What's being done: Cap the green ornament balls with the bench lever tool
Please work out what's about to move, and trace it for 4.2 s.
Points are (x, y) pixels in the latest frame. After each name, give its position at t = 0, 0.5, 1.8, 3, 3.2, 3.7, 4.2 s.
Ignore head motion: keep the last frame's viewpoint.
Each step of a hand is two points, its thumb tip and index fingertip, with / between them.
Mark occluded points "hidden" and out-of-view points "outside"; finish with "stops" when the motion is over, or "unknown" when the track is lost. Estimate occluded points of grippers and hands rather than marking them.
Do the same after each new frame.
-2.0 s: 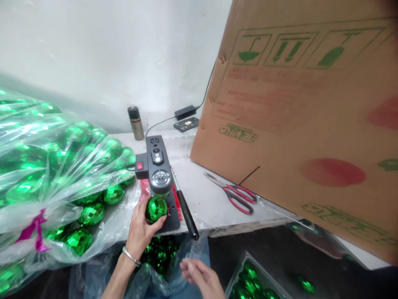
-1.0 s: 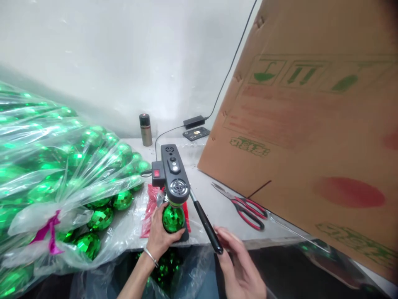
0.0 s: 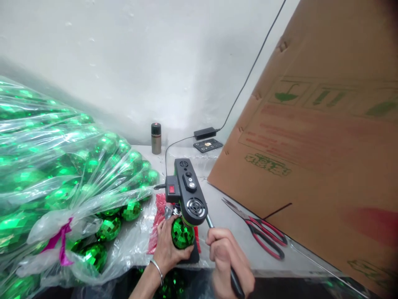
black lever handle of bench press: (229, 267) (226, 265) (226, 268) (226, 265) (228, 268) (227, 266) (234, 259)
green faceted ornament ball: (131, 210) (131, 210) (131, 210) (131, 210) (131, 210) (147, 213) (156, 223)
right hand: (218, 243)/(207, 261) (218, 242)/(208, 266) (216, 244)/(207, 262) (217, 234)/(210, 260) (217, 234)/(210, 260) (216, 237)/(208, 258) (218, 224)/(211, 251)

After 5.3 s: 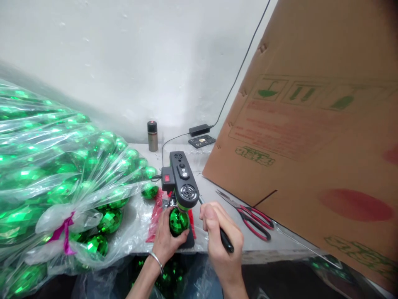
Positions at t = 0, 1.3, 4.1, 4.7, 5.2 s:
black lever handle of bench press: (220, 233) (217, 242) hidden (221, 230) (220, 234)
green faceted ornament ball: (150, 191) (150, 191) (148, 191) (158, 216) (173, 221)
left hand: (183, 228)/(173, 208) (184, 229)/(174, 209) (157, 200)/(153, 192) (150, 210)/(157, 206) (179, 227)/(163, 212)
right hand: (207, 207)/(202, 230) (208, 222)/(198, 238) unknown

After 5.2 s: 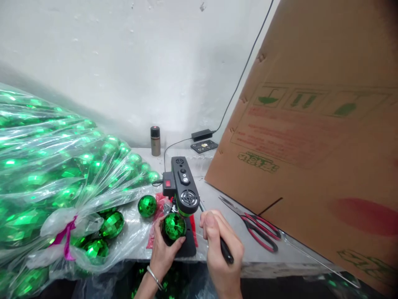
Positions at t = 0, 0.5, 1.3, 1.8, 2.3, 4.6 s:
black lever handle of bench press: (221, 242) (221, 242) (219, 251) (218, 253) (218, 254) (221, 240)
green faceted ornament ball: (147, 207) (147, 207) (147, 207) (147, 207) (147, 207) (157, 223)
left hand: (180, 233)/(165, 218) (184, 239)/(171, 218) (185, 238)/(173, 217) (186, 238)/(173, 217) (185, 238)/(172, 217) (158, 225)/(155, 214)
right hand: (210, 215)/(203, 236) (210, 215)/(204, 237) (210, 229)/(201, 246) (210, 230)/(202, 248) (211, 231)/(201, 249) (209, 213)/(203, 238)

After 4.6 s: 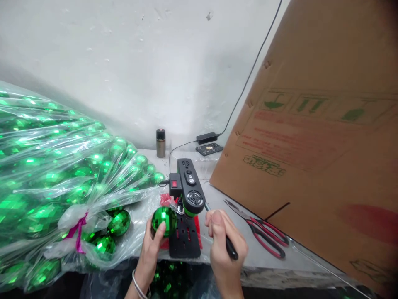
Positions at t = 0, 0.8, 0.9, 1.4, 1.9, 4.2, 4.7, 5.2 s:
black lever handle of bench press: (226, 240) (226, 242) (226, 242) (224, 248) (223, 252) hidden hidden (220, 244)
green faceted ornament ball: (164, 221) (182, 231) (184, 228) (185, 232) (186, 232) (190, 228) hidden hidden
left hand: (163, 225)/(160, 214) (186, 238)/(175, 217) (188, 236)/(177, 215) (191, 241)/(180, 216) (191, 240)/(181, 217) (196, 243)/(185, 216) unknown
right hand: (214, 214)/(209, 237) (215, 216)/(209, 239) (215, 216)/(209, 239) (215, 224)/(205, 241) (215, 227)/(206, 247) unknown

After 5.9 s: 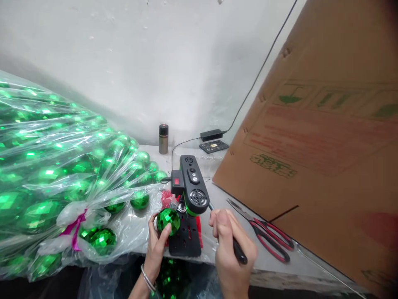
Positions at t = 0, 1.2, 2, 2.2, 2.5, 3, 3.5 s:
black lever handle of bench press: (233, 243) (231, 248) (230, 248) (231, 249) (231, 250) (226, 256) (226, 255)
green faceted ornament ball: (164, 224) (173, 220) (183, 226) (184, 227) (186, 229) stops
right hand: (220, 213)/(210, 236) (219, 218)/(211, 240) (219, 220)/(213, 241) (219, 219)/(211, 240) (220, 223)/(210, 241) (218, 231)/(208, 249) (219, 231)/(208, 250)

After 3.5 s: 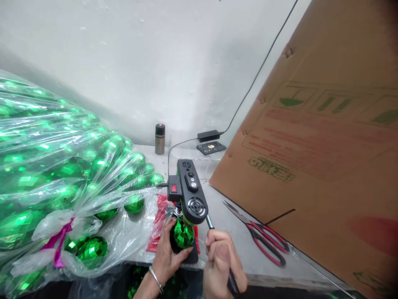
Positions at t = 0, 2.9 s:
green faceted ornament ball: (134, 204) (142, 201)
left hand: (187, 245)/(175, 222) (151, 205)/(143, 190)

